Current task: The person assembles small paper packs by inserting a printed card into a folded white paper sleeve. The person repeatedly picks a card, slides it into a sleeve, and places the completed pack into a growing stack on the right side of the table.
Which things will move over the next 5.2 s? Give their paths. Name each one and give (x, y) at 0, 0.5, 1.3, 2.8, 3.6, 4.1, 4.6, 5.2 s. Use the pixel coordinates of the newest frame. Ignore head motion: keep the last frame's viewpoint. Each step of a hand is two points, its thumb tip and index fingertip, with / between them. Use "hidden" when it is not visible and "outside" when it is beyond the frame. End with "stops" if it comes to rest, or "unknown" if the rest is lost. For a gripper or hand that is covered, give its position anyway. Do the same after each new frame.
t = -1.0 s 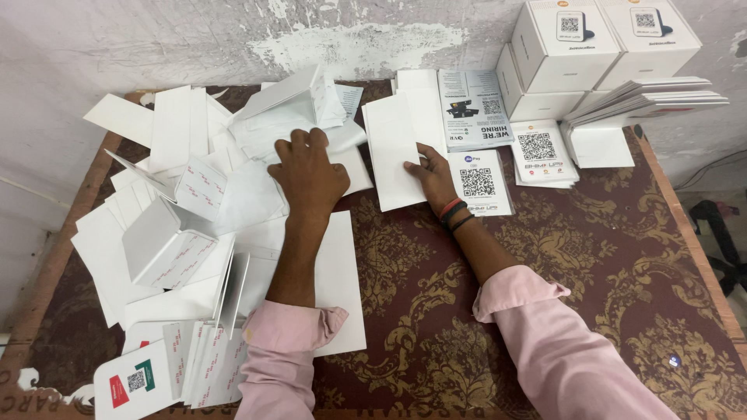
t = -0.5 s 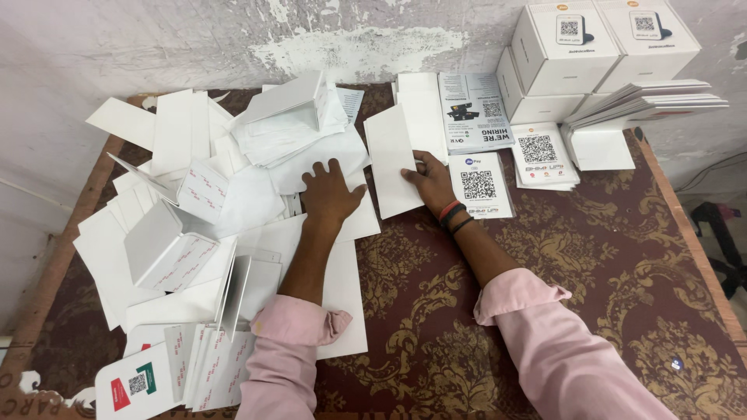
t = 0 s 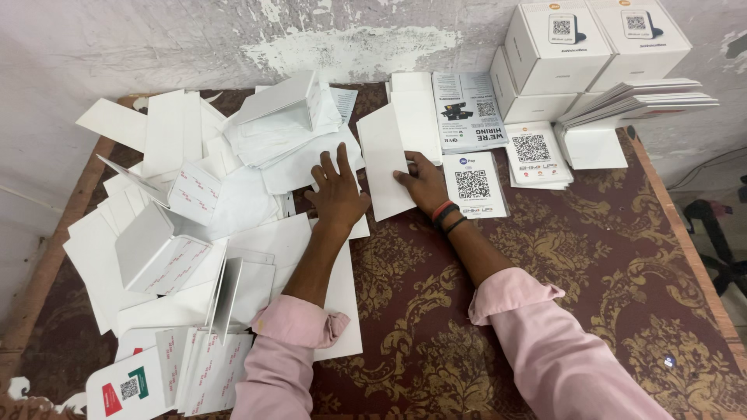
stack of white paper sleeves: (385, 161) (386, 159) (392, 155) (379, 130) (369, 133) (374, 124) (378, 133) (380, 121)
single white paper sleeve: (347, 211) (327, 203) (339, 154) (381, 143) hidden hidden hidden hidden
left hand: (364, 198)/(339, 145) (353, 207)/(329, 145) (348, 183)/(329, 129) (371, 168)/(358, 150) (357, 167)/(354, 154) (364, 173)/(354, 154) (361, 177)/(359, 165) (364, 170)/(362, 161)
right hand: (397, 172)/(403, 155) (397, 171)/(401, 153) (402, 166)/(405, 148) (394, 165)/(404, 135) (388, 176)/(391, 159) (395, 177)/(400, 164) stops

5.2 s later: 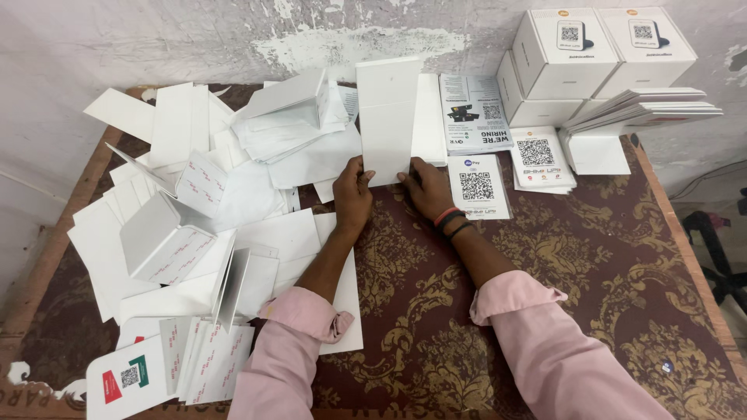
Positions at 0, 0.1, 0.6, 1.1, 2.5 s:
stack of white paper sleeves: (388, 121) (381, 120) (377, 118) (377, 119) (415, 120)
right hand: (401, 174)/(407, 170) (399, 174)/(404, 166) (399, 173)/(403, 167) (399, 173)/(403, 168) (433, 150)/(426, 144)

